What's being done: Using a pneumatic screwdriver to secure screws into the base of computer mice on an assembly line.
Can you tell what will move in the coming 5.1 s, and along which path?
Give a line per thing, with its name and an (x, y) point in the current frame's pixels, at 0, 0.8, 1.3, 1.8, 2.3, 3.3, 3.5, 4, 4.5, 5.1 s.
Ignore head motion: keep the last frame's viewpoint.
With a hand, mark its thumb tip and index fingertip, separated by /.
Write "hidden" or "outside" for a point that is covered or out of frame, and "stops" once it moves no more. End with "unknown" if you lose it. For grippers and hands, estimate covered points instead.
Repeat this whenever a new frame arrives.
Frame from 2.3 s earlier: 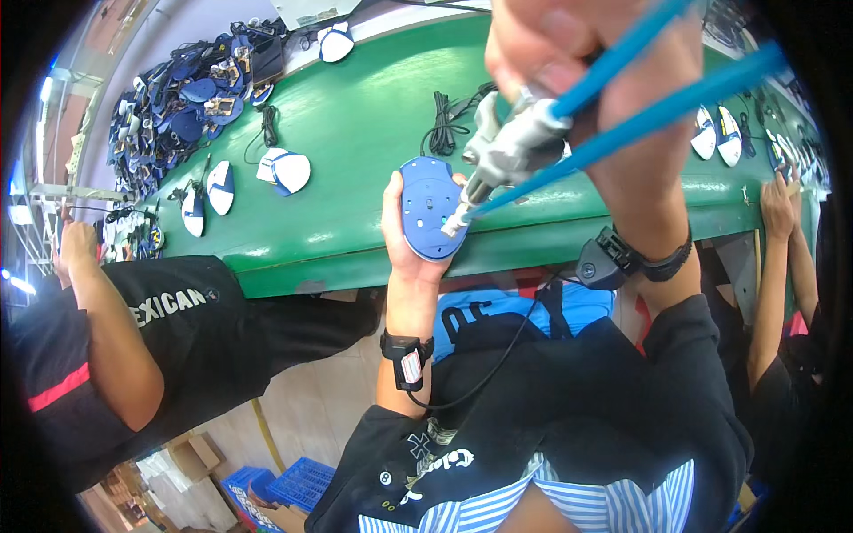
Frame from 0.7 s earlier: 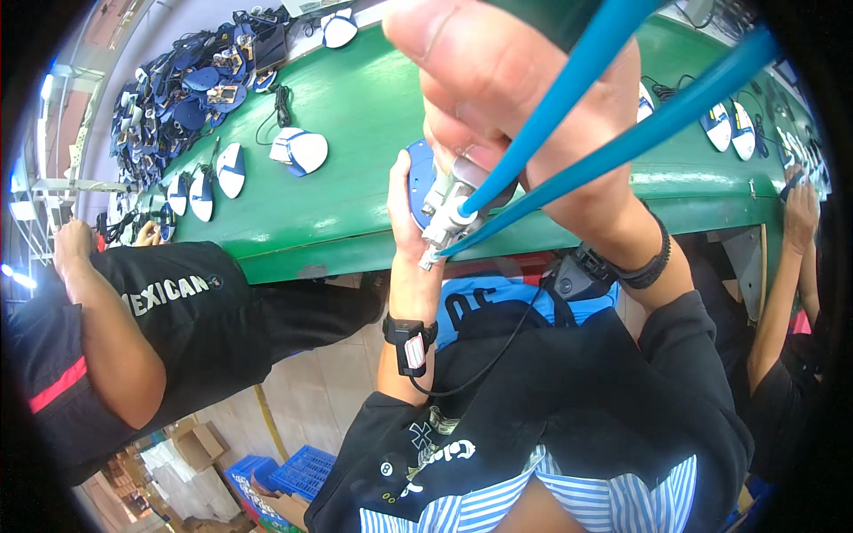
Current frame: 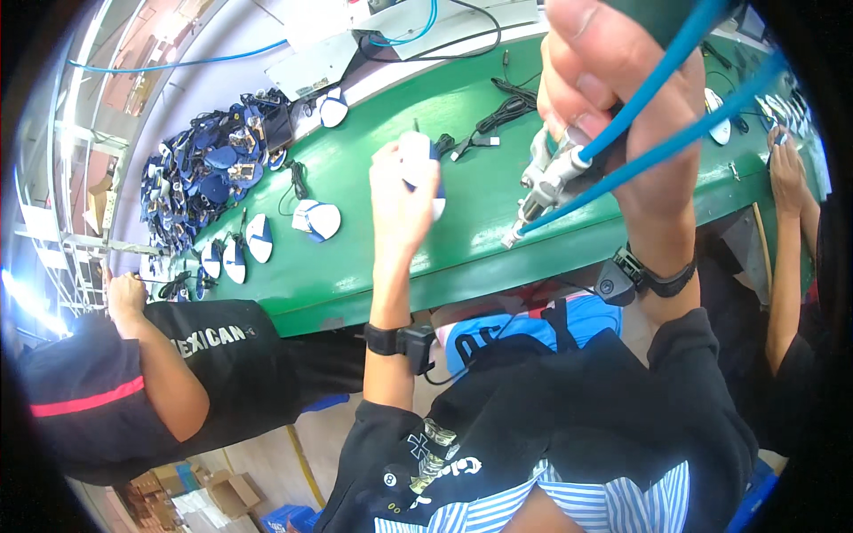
green pneumatic screwdriver with blue hoses: (586, 133) (582, 92) (480, 128) (376, 133) (362, 151) (342, 163) (345, 174) (340, 197) (336, 196) (358, 149)
blue and white wired mouse: (421, 171) (477, 180) stops
blue and white wired mouse: (316, 219) (344, 209) (373, 221) (392, 233) (377, 240) (385, 242) (388, 243) (395, 246) (390, 237) (384, 184)
left hand: (430, 166)/(398, 142) (355, 202)/(316, 196) (347, 237)/(375, 194) (389, 227)/(425, 200) (397, 227)/(429, 199) (387, 223)/(425, 200) unknown
right hand: outside (504, 69)/(517, 63) (404, 43)/(424, 57) (315, 55)/(335, 77) (305, 80)/(317, 96) (270, 98)/(281, 103) (276, 106)/(285, 110) (268, 121)/(278, 125) (266, 140)/(275, 143) unknown

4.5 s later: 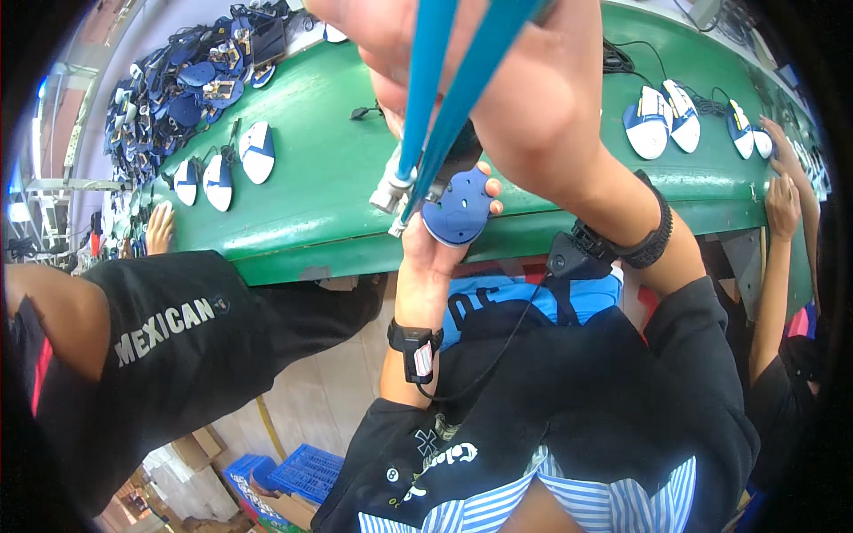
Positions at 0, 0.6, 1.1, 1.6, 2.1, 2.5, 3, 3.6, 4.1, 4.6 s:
green pneumatic screwdriver with blue hoses: (440, 133) (477, 56) (498, 16) outside (463, 22) outside outside outside outside outside
blue and white wired mouse: (457, 205) (429, 132) (424, 134) (406, 139) (404, 121) (419, 97) (476, 87) stops
blue and white wired mouse: hidden hidden hidden (294, 125) (294, 125) (294, 125) (294, 125) (311, 142) (343, 135) (338, 130)
left hand: (409, 176)/(466, 155) (386, 120)/(427, 104) (384, 115)/(424, 98) (375, 131)/(416, 114) (370, 116)/(408, 97) (378, 88)/(405, 79) (391, 105)/(342, 60) (329, 155)/(310, 120) (323, 122)/(356, 117) (305, 115)/(338, 98)

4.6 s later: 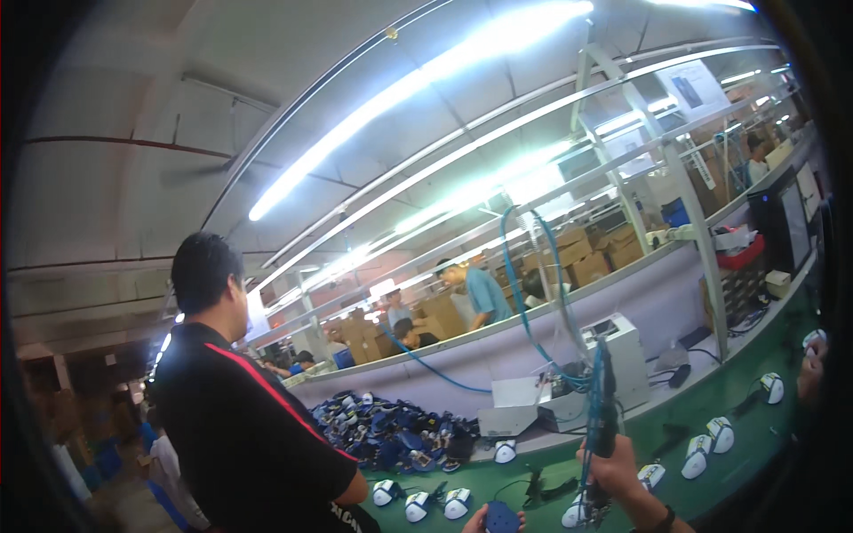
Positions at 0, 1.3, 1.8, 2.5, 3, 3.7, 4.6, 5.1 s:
green pneumatic screwdriver with blue hoses: (602, 426) (559, 410) (543, 444) (537, 453) (538, 458) (533, 462) (525, 455) (527, 455)
blue and white wired mouse: (501, 518) (526, 511) (523, 508) (524, 507) (516, 511) stops
left hand: (484, 506)/(506, 503) (513, 502)/(538, 500) (504, 499)/(535, 496) (504, 498)/(540, 503) (498, 501)/(526, 497) stops
right hand: (578, 455)/(582, 453) (556, 402)/(550, 404) (552, 397)/(546, 401) (529, 412)/(530, 415) (537, 410)/(536, 415) (519, 421)/(519, 426) (529, 420)/(524, 423) (525, 419)/(519, 409)

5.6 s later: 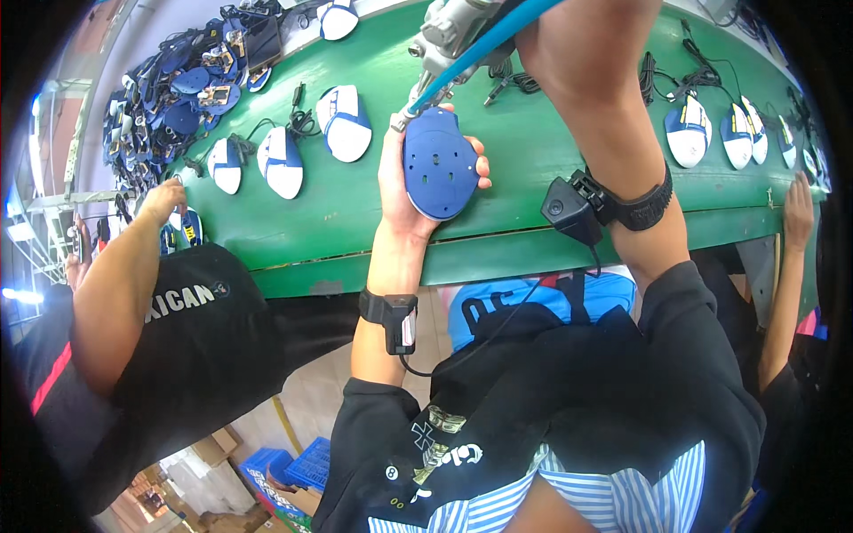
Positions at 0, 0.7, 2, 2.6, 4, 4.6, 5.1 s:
green pneumatic screwdriver with blue hoses: (477, 27) (448, 38) (391, 99) (502, 90) (798, 249) (750, 216) (709, 261)
blue and white wired mouse: (439, 164) (426, 168) (434, 175) (429, 165) (499, 164) (449, 196) (457, 187)
left hand: (392, 120)/(453, 107) (385, 124)/(446, 111) (394, 119)/(464, 123) (402, 119)/(449, 118) (395, 109)/(461, 87) (360, 145)/(437, 98) (384, 128)/(455, 100)

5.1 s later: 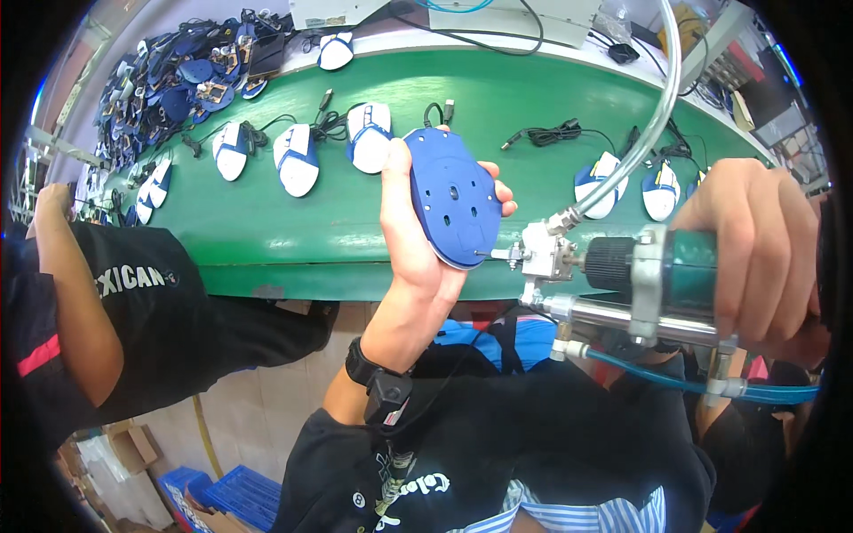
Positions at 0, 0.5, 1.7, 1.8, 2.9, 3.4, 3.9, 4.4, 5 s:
green pneumatic screwdriver with blue hoses: (660, 266) (774, 248) (687, 165) (674, 154) (438, 119) (420, 95) (416, 114) (392, 152) (383, 191)
blue and white wired mouse: (452, 197) (514, 28) (517, 144) (517, 144) (517, 144) (517, 144) (517, 144) hidden hidden
blue and white wired mouse: (369, 137) (369, 137) (430, 224) (431, 230) (424, 236) stops
left hand: (392, 144)/(454, 136) (530, 34)/outside (405, 197)/(442, 173) (403, 205)/(446, 183) (390, 197)/(447, 199) (388, 197)/(442, 195) (388, 197)/(445, 200) (394, 196)/(438, 185) (387, 198)/(440, 189)

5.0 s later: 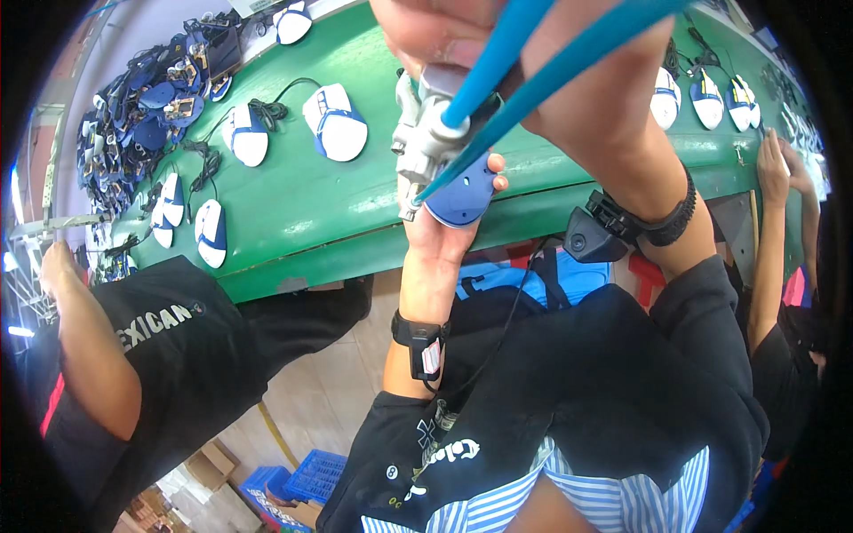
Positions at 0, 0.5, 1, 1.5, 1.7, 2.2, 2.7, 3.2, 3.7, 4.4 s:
green pneumatic screwdriver with blue hoses: (453, 113) (589, 63) (559, 109) (592, 138) (550, 181) (513, 197) hidden (788, 169) (743, 112) (362, 44)
blue and white wired mouse: (458, 184) (436, 169) (439, 171) (427, 166) (424, 163) (421, 164) (426, 77) (521, 68) stops
blue and white wired mouse: (335, 123) (335, 123) (335, 123) (335, 123) (335, 123) (335, 123) (368, 117) (383, 115) (391, 114) (394, 202)
left hand: (406, 150)/(459, 128) (392, 149)/(438, 125) (386, 150)/(440, 128) (390, 154)/(440, 129) (387, 153)/(439, 128) (390, 148)/(434, 120) (377, 50)/(419, 33) (426, 74)/(370, 52) (388, 111)/(359, 94) (367, 176)/(419, 148)

